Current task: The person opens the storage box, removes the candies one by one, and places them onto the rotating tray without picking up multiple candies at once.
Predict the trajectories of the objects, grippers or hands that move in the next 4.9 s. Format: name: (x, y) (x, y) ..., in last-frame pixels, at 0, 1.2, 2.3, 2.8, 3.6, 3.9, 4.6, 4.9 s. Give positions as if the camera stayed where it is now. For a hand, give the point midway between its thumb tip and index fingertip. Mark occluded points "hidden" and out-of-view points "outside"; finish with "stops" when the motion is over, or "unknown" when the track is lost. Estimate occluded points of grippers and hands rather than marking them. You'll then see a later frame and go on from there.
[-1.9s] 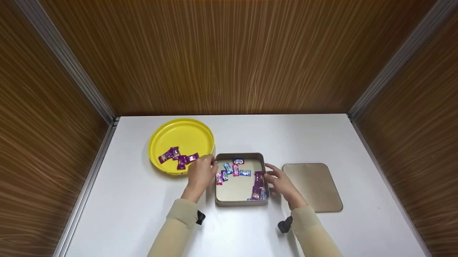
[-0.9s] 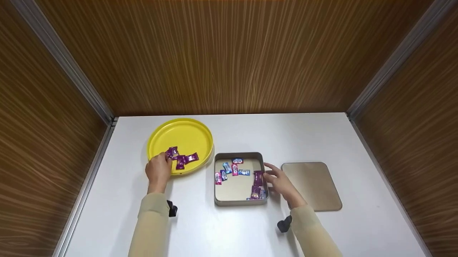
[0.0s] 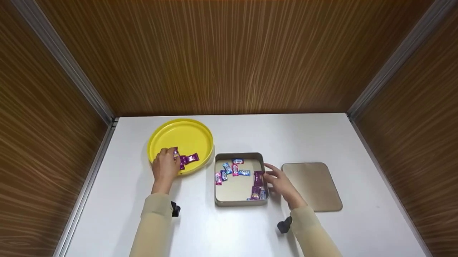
purple wrapped candy: (255, 192) (255, 192) (256, 191) (252, 191) (249, 188) (246, 188) (239, 177) (229, 168)
left hand: (181, 151) (239, 178) (258, 188) (253, 189) (247, 188) (243, 185) (239, 176) (230, 166)

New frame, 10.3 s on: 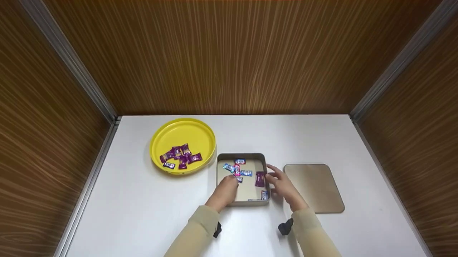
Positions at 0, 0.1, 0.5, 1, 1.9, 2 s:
left hand: (241, 184) (241, 185) (240, 187) (240, 182) (224, 164) (222, 163)

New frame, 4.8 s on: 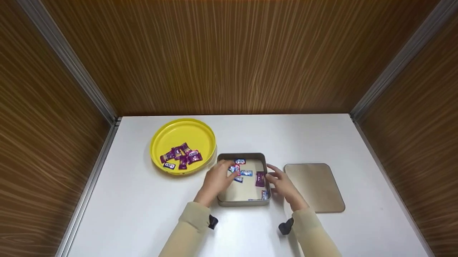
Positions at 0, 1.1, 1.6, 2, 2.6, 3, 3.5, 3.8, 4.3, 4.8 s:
blue and white candy: (265, 194) (264, 194) (261, 193) (250, 192) (247, 191) (245, 193) (244, 192) (244, 191) (242, 185) (229, 173)
left hand: (241, 166) (267, 196) (264, 193) (252, 188) (247, 185) (245, 186) (243, 188) (242, 188) (244, 186) (231, 173)

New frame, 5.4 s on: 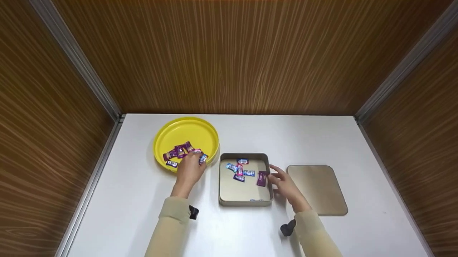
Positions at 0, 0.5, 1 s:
blue and white candy: (203, 158) (187, 157) (180, 156)
left hand: (207, 158) (191, 156) (183, 156)

